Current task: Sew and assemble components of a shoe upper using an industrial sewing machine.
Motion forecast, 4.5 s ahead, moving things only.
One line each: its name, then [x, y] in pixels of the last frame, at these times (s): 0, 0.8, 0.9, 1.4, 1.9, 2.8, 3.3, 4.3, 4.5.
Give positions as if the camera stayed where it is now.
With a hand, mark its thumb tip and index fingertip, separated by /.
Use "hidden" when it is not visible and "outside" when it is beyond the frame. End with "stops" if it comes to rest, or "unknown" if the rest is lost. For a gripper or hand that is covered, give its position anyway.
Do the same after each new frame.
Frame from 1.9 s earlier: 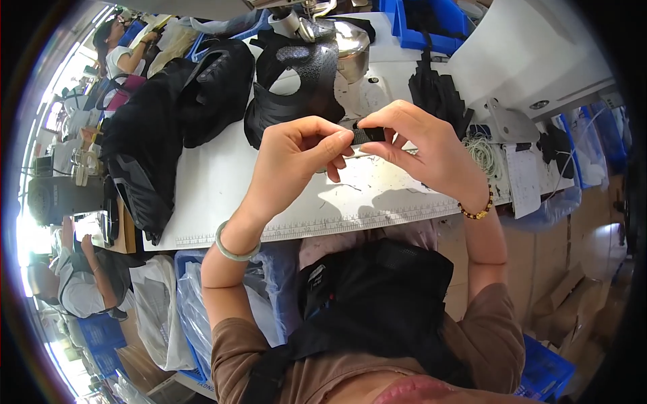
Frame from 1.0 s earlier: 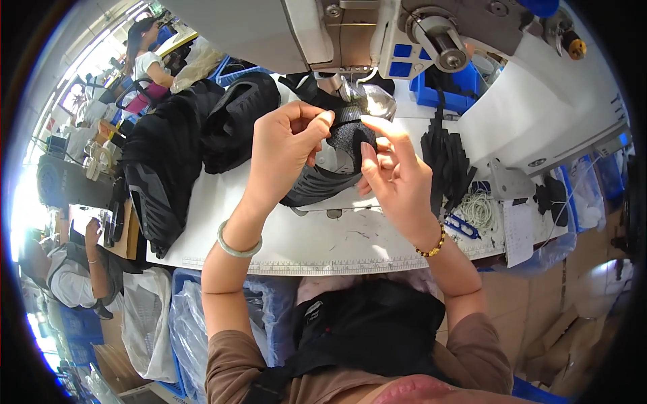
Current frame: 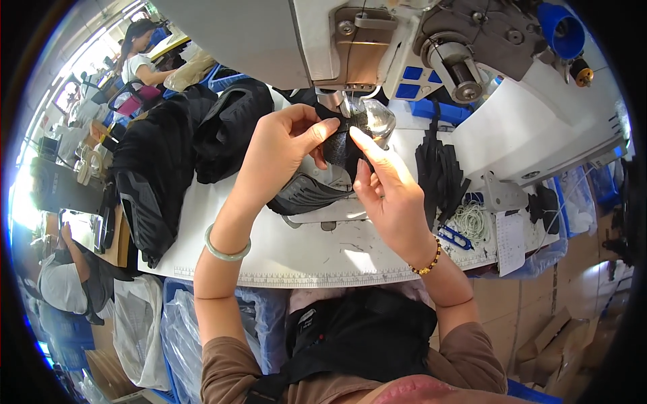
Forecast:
left hand: [334, 121]/[325, 133] [333, 125]/[326, 137] [333, 125]/[326, 137] [335, 128]/[324, 137] [334, 126]/[325, 138] [332, 117]/[335, 125] [328, 117]/[333, 124] [326, 117]/[328, 125] [326, 110]/[331, 119]
right hand: [359, 181]/[357, 135] [359, 176]/[356, 137] [359, 176]/[356, 137] [361, 178]/[355, 140] [361, 180]/[356, 139] [358, 173]/[355, 133] [354, 177]/[354, 132] [366, 173]/[382, 165] [369, 165]/[385, 156]

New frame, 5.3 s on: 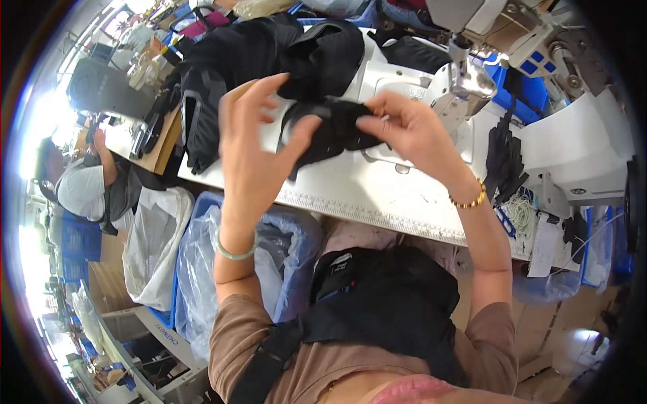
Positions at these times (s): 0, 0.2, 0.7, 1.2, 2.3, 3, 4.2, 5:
black shoe upper: [329, 129] [317, 137] [308, 148] [301, 147] [290, 147] [277, 148] [281, 153] [439, 276]
short black webbing strap: [342, 119] [327, 123] [326, 142] [318, 140] [310, 124] [299, 124] [300, 141] [467, 251]
left hand: [305, 132]/[293, 112] [320, 186]/[324, 185] [325, 155]/[340, 162] [321, 155]/[333, 157] [308, 162]/[318, 157] [299, 158]/[307, 154] [283, 166]/[315, 165] [421, 257]/[434, 214]
right hand: [361, 131]/[366, 125] [351, 124]/[351, 120] [323, 127]/[328, 118] [312, 127]/[311, 118] [327, 171]/[314, 162] [311, 161]/[294, 149] [313, 139]/[321, 138] [486, 245]/[468, 253]

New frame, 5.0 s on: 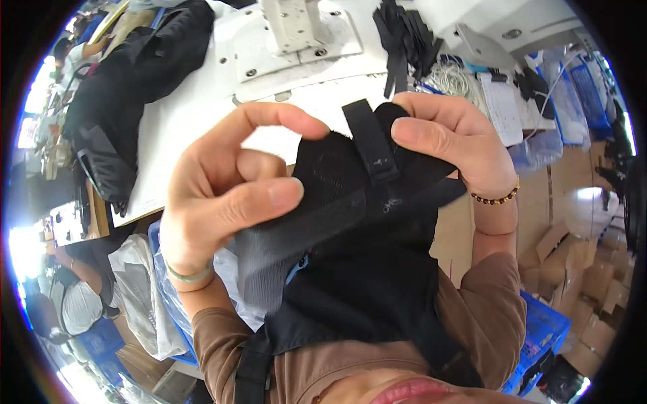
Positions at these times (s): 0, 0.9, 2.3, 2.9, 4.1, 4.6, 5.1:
black shoe upper: [344, 192] [349, 151] [340, 171] stops
short black webbing strap: [369, 139] [339, 116] [341, 130] [342, 130] [337, 132] [334, 136] [334, 138]
blue-handled thread snips: hidden [455, 106] [366, 130] [363, 130] [357, 134] [352, 136] [349, 138]
left hand: [288, 180]/[293, 116] [328, 147]/[322, 113] [330, 141]/[335, 130] [328, 143]/[334, 133] [319, 148]/[333, 139] [316, 150]/[327, 143] [317, 154]/[323, 146]
right hand: [395, 117]/[382, 143] [451, 101]/[454, 97] [374, 138]/[368, 120] [372, 137]/[372, 123] [376, 138]/[372, 126] [374, 139]/[368, 130] [369, 140]/[365, 131]

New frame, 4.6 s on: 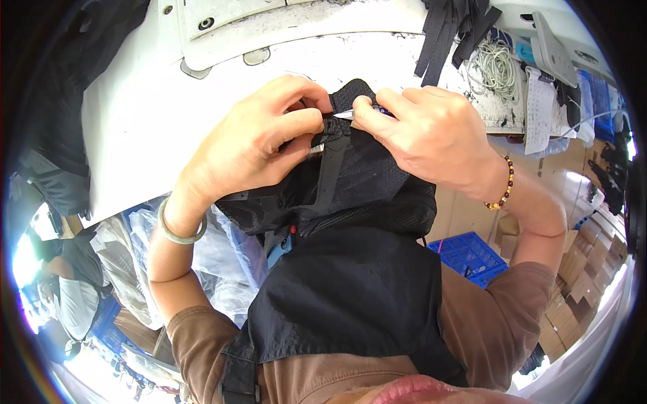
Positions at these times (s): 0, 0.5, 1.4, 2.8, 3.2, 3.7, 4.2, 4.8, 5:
black shoe upper: [334, 167] [334, 173] [152, 260] hidden hidden hidden hidden hidden hidden
short black webbing strap: [330, 113] [329, 117] hidden hidden hidden outside outside stops
blue-handled thread snips: [356, 114] [351, 116] [306, 103] outside outside outside outside outside outside
left hand: [301, 132]/[318, 127] [303, 138]/[313, 131] [106, 148]/[114, 184] unknown
right hand: [387, 123]/[380, 110] [378, 123]/[375, 112] [275, 81]/[173, 45] unknown

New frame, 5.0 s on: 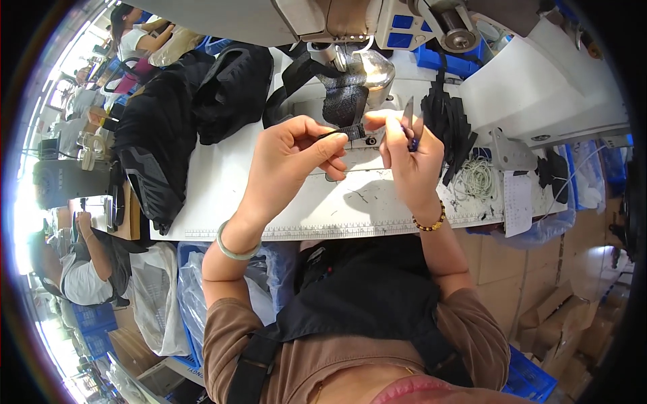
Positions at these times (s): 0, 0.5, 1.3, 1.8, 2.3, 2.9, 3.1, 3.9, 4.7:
black shoe upper: [326, 93] [326, 93] [326, 93] [326, 93] [334, 112] [324, 111] [322, 114] [322, 115] [317, 114]
short black webbing strap: [347, 132] [354, 133] [356, 153] [356, 148] [343, 88] [350, 91] [349, 90] [350, 90] [345, 78]
blue-handled thread snips: [412, 129] [390, 150] [400, 173] [416, 177] [431, 180] stops
left hand: [340, 140]/[340, 139] [349, 142]/[344, 144] [350, 162]/[347, 156] [347, 157]/[346, 154] [325, 86]/[328, 94] [337, 88]/[337, 99] [337, 88]/[334, 101] [338, 89]/[325, 104] [332, 71]/[338, 78]
right hand: [374, 129]/[375, 125] [368, 146]/[376, 127] [390, 177]/[393, 145] [374, 157]/[366, 142] [357, 111]/[382, 112] [357, 122]/[356, 96] [356, 119]/[357, 96] [358, 121]/[357, 96] [352, 110]/[356, 86]

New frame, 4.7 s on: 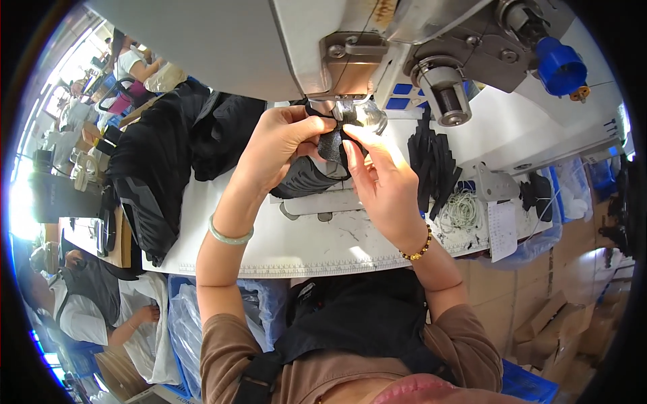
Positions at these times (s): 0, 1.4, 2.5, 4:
left hand: [328, 117]/[332, 123] [322, 117]/[325, 122] [319, 116]/[324, 122] [308, 122]/[310, 130]

